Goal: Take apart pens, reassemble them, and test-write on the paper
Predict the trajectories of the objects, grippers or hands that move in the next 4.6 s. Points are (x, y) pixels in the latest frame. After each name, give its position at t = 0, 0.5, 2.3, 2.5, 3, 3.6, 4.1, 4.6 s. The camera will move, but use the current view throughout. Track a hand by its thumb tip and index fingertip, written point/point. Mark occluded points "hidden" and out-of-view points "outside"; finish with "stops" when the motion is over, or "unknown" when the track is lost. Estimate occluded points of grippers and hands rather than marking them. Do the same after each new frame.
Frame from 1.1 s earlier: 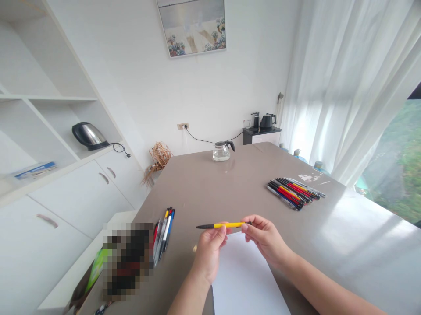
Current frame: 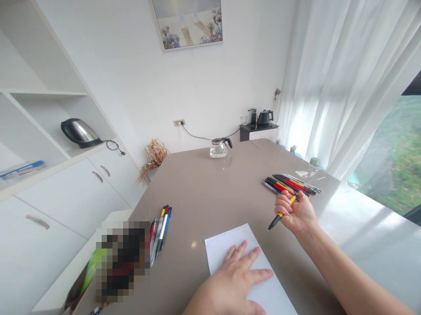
yellow pen with black grip: (283, 211) (285, 210) (248, 233) (247, 234) (246, 234) (246, 235) (249, 226) (284, 193)
white sheet of paper: (247, 273) (257, 274) stops
left hand: outside/(275, 276) outside/(250, 260) outside/(256, 263) outside/(256, 264) outside/(255, 266) outside/(256, 262) outside/(255, 265) (255, 307)/(247, 253)
right hand: (295, 191)/(293, 196) (300, 189)/(293, 194) (232, 235)/(231, 239) (234, 239)/(231, 243) (234, 239)/(230, 243) (234, 241)/(230, 244) (237, 226)/(235, 236) (286, 184)/(278, 182)

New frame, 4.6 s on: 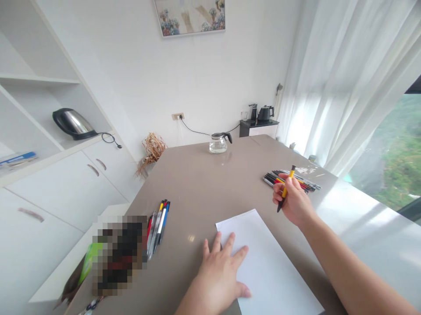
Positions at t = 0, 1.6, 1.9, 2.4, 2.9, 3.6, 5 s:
yellow pen with black grip: (286, 188) (299, 179) hidden hidden hidden hidden hidden
white sheet of paper: (262, 261) (262, 261) (259, 260) (249, 257) stops
white pen barrel with black clicker: (161, 220) (161, 220) (161, 220) hidden hidden (169, 216) (232, 218)
blue pen with black grip: (164, 221) (164, 221) (164, 221) (164, 221) (164, 221) (169, 213) (169, 223)
left hand: (254, 300)/(247, 248) (243, 274)/(245, 249) (232, 275)/(239, 239) (192, 225)/(191, 223) (167, 221)/(161, 219) (172, 222)/(162, 221) (216, 223)/(217, 219)
right hand: (289, 180)/(280, 177) (309, 181)/(305, 183) (287, 186)/(282, 187) (248, 248)/(237, 238) (249, 249)/(237, 237) (249, 249)/(237, 238) (250, 216)/(245, 218)

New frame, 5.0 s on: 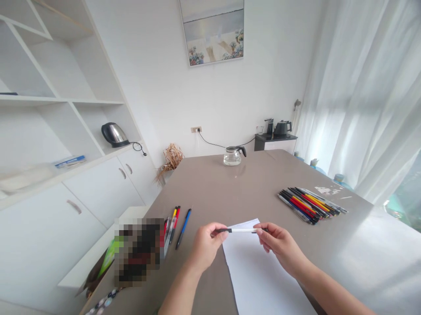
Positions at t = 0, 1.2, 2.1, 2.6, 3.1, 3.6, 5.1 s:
white sheet of paper: (259, 269) (267, 267) (245, 269) stops
white pen barrel with black clicker: (243, 230) (329, 223) (273, 211) (244, 225) (247, 231) (246, 235) (231, 238)
black pen grip tip: (224, 230) (310, 231) (260, 225) (232, 233) (231, 231) (226, 230) (217, 227)
left hand: (227, 233)/(228, 229) outside/(265, 268) outside/(262, 271) (233, 236)/(234, 225) (230, 234)/(232, 227) (224, 229)/(227, 227) (213, 222)/(219, 223)
right hand: (261, 230)/(256, 233) (343, 210)/(341, 210) (284, 194)/(279, 199) (258, 218)/(254, 221) (269, 222)/(255, 225) (269, 224)/(251, 228) (247, 247)/(245, 255)

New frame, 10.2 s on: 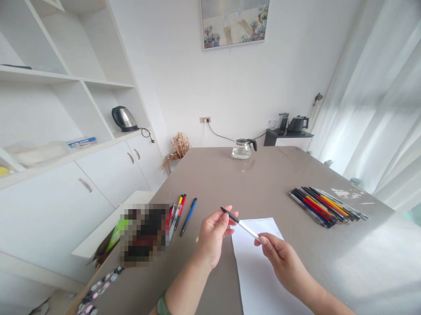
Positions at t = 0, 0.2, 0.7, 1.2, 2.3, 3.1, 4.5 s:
white pen barrel with black clicker: (250, 231) (249, 233) (249, 233) (250, 232) (254, 247) (257, 250) (270, 249)
black pen grip tip: (230, 214) (228, 216) (227, 215) (228, 215) (233, 219) (237, 222) (220, 203)
thin pen ink refill: hidden hidden hidden hidden (244, 234) (247, 237) (255, 230)
left hand: (228, 214)/(231, 208) (229, 216)/(229, 217) (229, 216)/(231, 213) (227, 215)/(229, 211) (233, 217)/(236, 218) (238, 222)/(241, 222) (221, 206)/(221, 206)
right hand: (262, 240)/(257, 251) (262, 242)/(257, 251) (262, 241)/(256, 251) (262, 240)/(257, 251) (256, 248)/(251, 254) (255, 247)/(255, 260) (265, 241)/(264, 255)

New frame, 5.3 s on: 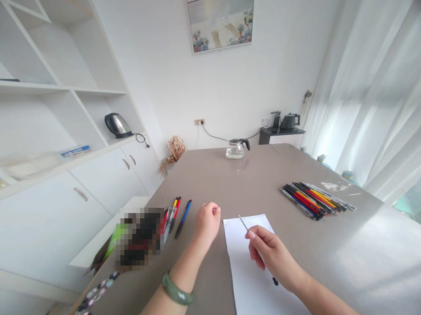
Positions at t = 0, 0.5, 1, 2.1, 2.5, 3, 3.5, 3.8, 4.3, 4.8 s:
white pen barrel with black clicker: (262, 259) (256, 250) (244, 262) (243, 271) (230, 253) (209, 236) (221, 245) (225, 245) (225, 246) (216, 240)
thin pen ink refill: (244, 224) (254, 218) (249, 221) (251, 231) (222, 213) (199, 204) (219, 209) (225, 210) (239, 197) (233, 206)
small metal pen spring: (241, 220) (253, 214) (250, 218) (255, 214) hidden hidden hidden (221, 207) stops
left hand: (219, 209)/(220, 210) (246, 231)/(255, 231) (248, 234)/(257, 235) (250, 244)/(251, 251) (224, 221)/(227, 226) (202, 210)/(205, 214) (221, 218)/(226, 222) (227, 219)/(231, 224) (228, 221)/(230, 226) (218, 216)/(223, 218)
right hand: (251, 234)/(250, 245) (257, 228)/(251, 236) (250, 234)/(246, 240) (256, 222)/(254, 229) (233, 210)/(235, 216) (227, 210)/(227, 214) (224, 211)/(224, 217) (227, 213)/(228, 218) (241, 190)/(243, 197) (234, 200)/(236, 203)

